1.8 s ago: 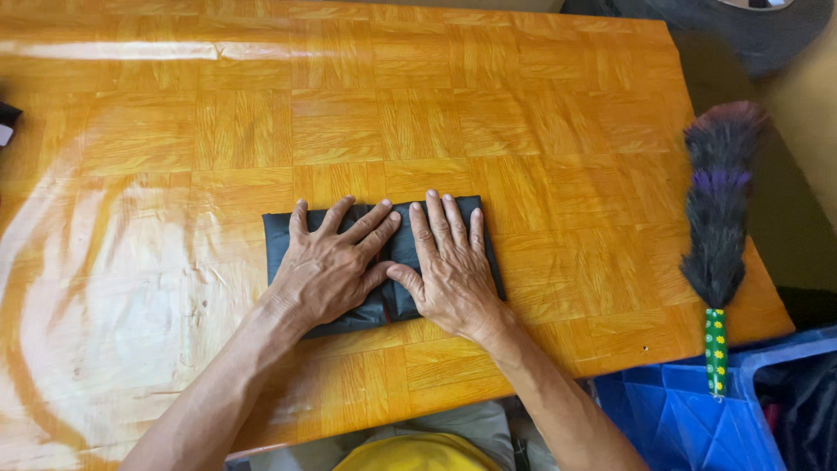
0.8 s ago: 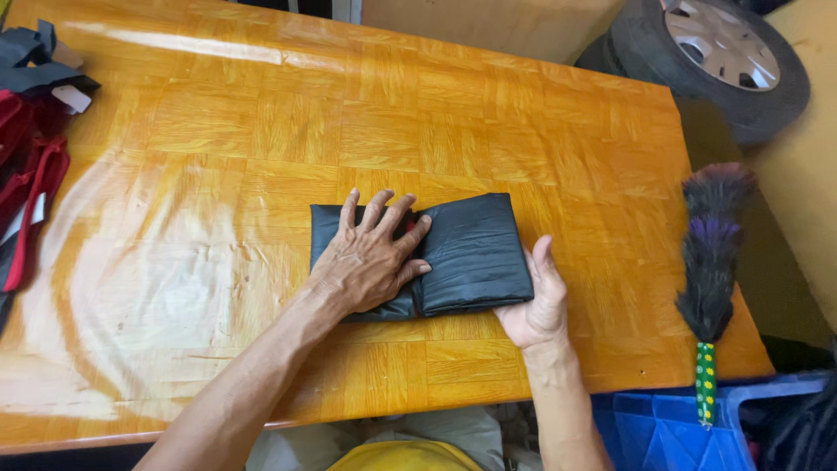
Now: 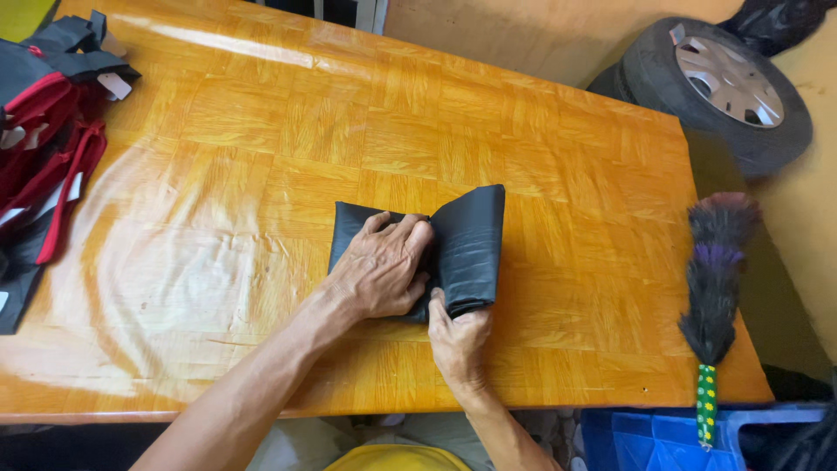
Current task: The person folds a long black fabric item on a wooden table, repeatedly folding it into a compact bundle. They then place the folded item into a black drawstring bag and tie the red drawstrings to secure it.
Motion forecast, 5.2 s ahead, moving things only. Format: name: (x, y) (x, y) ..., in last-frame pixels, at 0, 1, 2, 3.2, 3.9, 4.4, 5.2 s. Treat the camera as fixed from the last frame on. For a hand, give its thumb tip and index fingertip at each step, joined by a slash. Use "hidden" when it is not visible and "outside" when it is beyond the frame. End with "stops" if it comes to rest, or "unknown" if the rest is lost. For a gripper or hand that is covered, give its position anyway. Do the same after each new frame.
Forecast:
black folded fabric bag: (432, 259) (393, 255) (380, 256) (449, 254) (450, 255) (444, 260) (439, 281)
left hand: (426, 285)/(423, 244) (387, 287)/(390, 263) (337, 237)/(350, 221) (452, 283)/(434, 230) (453, 280)/(432, 236) (433, 270)/(416, 251) (443, 251)/(423, 228)
right hand: (437, 293)/(451, 285) (423, 309)/(409, 240) (409, 307)/(366, 268) (446, 284)/(474, 238) (449, 302)/(488, 239) (392, 276)/(417, 246) (377, 181)/(411, 200)

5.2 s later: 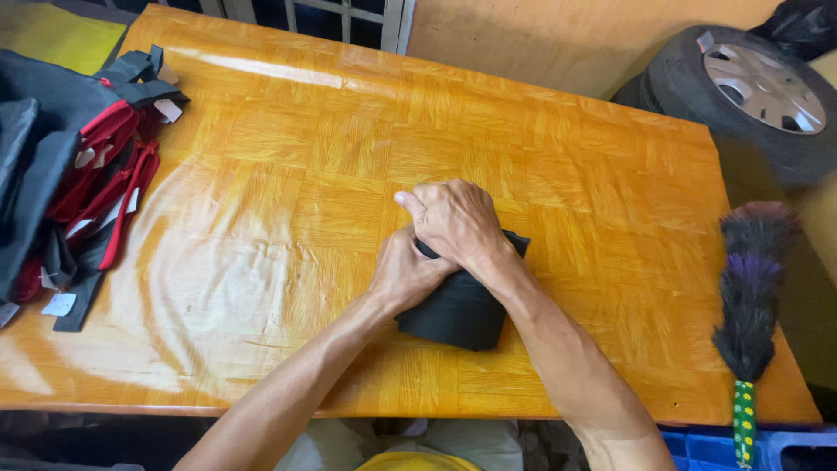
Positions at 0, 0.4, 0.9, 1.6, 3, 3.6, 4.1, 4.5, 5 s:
black folded fabric bag: (460, 290) (430, 256) (437, 259) (453, 257) (434, 226) (439, 234) (390, 193) (396, 184) (379, 183)
left hand: (464, 261)/(445, 239) (426, 211)/(426, 183) (428, 205)/(415, 190) (441, 245)/(423, 201) (385, 194)/(381, 178) (392, 203)/(388, 190) (345, 189)/(336, 178) (343, 188)/(324, 170) (329, 186)/(315, 171)
right hand: (401, 195)/(433, 212) (430, 238)/(436, 205) (437, 233)/(466, 190) (489, 223)/(482, 210) (480, 220)/(484, 176) (499, 235)/(482, 199) (397, 273)/(417, 251) (400, 254)/(420, 248) (386, 262)/(425, 247)

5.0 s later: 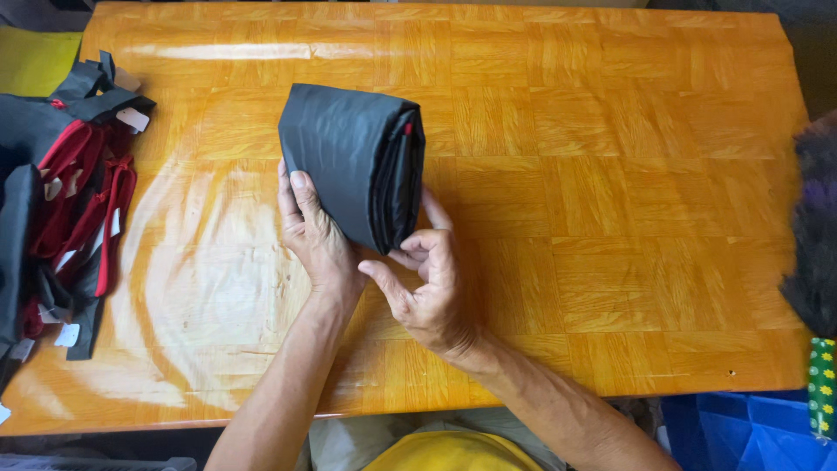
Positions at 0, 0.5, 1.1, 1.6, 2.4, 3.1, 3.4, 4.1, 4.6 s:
black folded fabric bag: (353, 164) (352, 160) (453, 204) (484, 226) (445, 244) (453, 206) (451, 189) (439, 258) (431, 133)
left hand: (295, 179)/(281, 163) (291, 178)/(253, 155) (468, 270)/(437, 222) (500, 287)/(469, 202) (450, 146)/(436, 185) (427, 147)/(418, 144) (409, 160)/(404, 142) (452, 234)/(420, 216) (403, 128)/(388, 130)
right hand: (356, 262)/(400, 238) (361, 271)/(410, 221) (569, 178)/(543, 161) (558, 178)/(536, 160) (448, 144)/(448, 166) (461, 136)/(474, 176) (468, 151)/(488, 157) (433, 173)/(449, 163) (498, 104)/(511, 108)

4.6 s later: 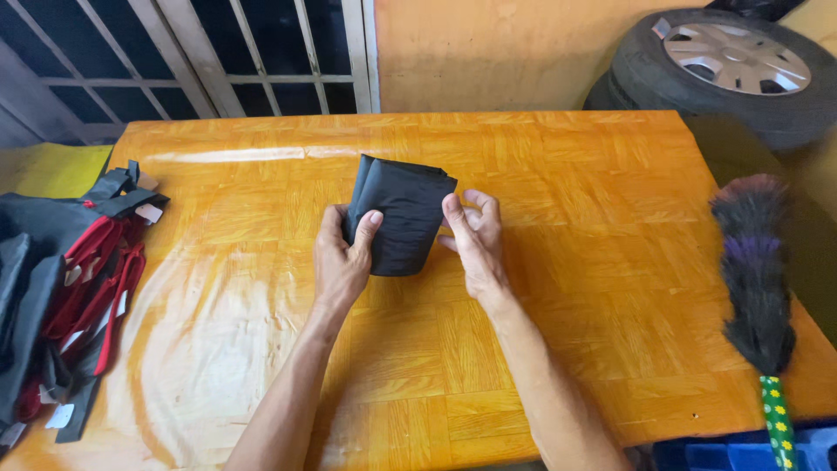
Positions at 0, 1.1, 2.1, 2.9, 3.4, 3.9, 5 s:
black folded fabric bag: (399, 216) (416, 253) (424, 255) (430, 280) (405, 307) (401, 306) (410, 253)
left hand: (376, 213)/(364, 216) (401, 244)/(376, 236) (405, 248)/(383, 230) (433, 267)/(391, 209) (416, 250)/(407, 245) (410, 242)/(418, 225) (357, 229)/(330, 196)
right hand: (448, 193)/(464, 193) (411, 255)/(431, 222) (449, 239)/(452, 179) (409, 254)/(419, 238) (414, 233)/(433, 262) (388, 259)/(397, 210) (408, 274)/(425, 221)

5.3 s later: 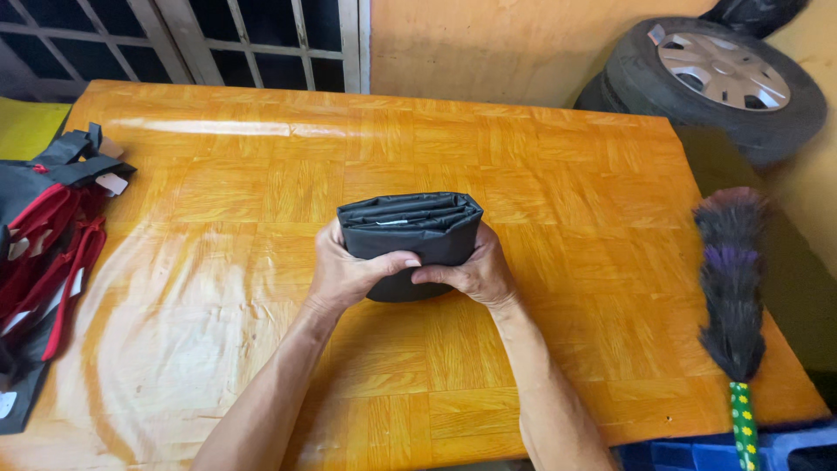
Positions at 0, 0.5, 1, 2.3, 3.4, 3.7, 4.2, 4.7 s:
black folded fabric bag: (409, 242) (418, 240) (419, 242) (421, 268) (410, 245) (402, 229) (407, 258) (408, 262)
left hand: (419, 263)/(392, 215) (427, 262)/(397, 233) (424, 264)/(398, 235) (396, 231)/(404, 202) (372, 217)/(367, 196) (370, 211)/(336, 165) (426, 260)/(381, 193) (413, 250)/(386, 210)
right hand: (408, 276)/(426, 214) (435, 255)/(469, 218) (441, 247)/(463, 223) (431, 212)/(466, 195) (383, 316)/(385, 239) (401, 264)/(412, 203) (440, 221)/(445, 228) (454, 221)/(452, 230)

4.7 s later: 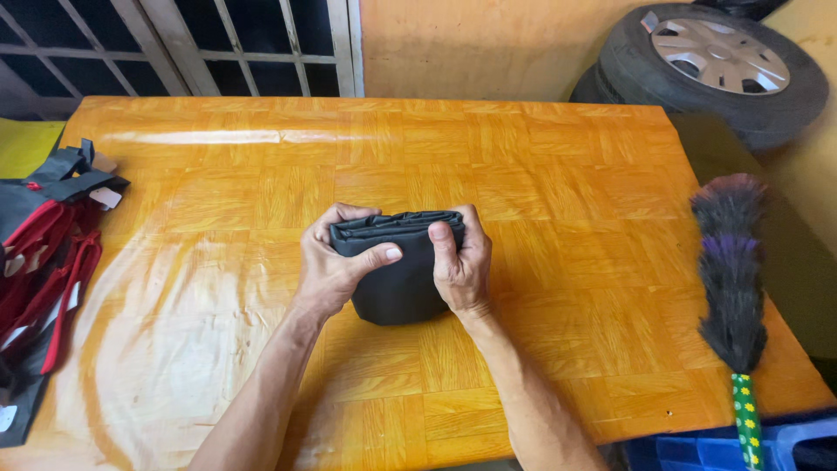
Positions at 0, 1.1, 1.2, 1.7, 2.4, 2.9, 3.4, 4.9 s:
black folded fabric bag: (396, 264) (403, 286) (403, 286) (398, 285) (407, 289) (408, 287) (406, 290) (384, 275)
left hand: (399, 252)/(372, 213) (419, 249)/(381, 230) (419, 254)/(384, 228) (450, 300)/(396, 228) (458, 301)/(416, 234) (454, 289)/(415, 234) (443, 277)/(416, 233) (384, 275)/(360, 227)
right hand: (440, 221)/(440, 230) (400, 217)/(423, 248) (402, 216)/(423, 249) (399, 218)/(427, 241) (443, 235)/(439, 237) (450, 320)/(455, 295) (443, 325)/(444, 311) (424, 235)/(427, 228)

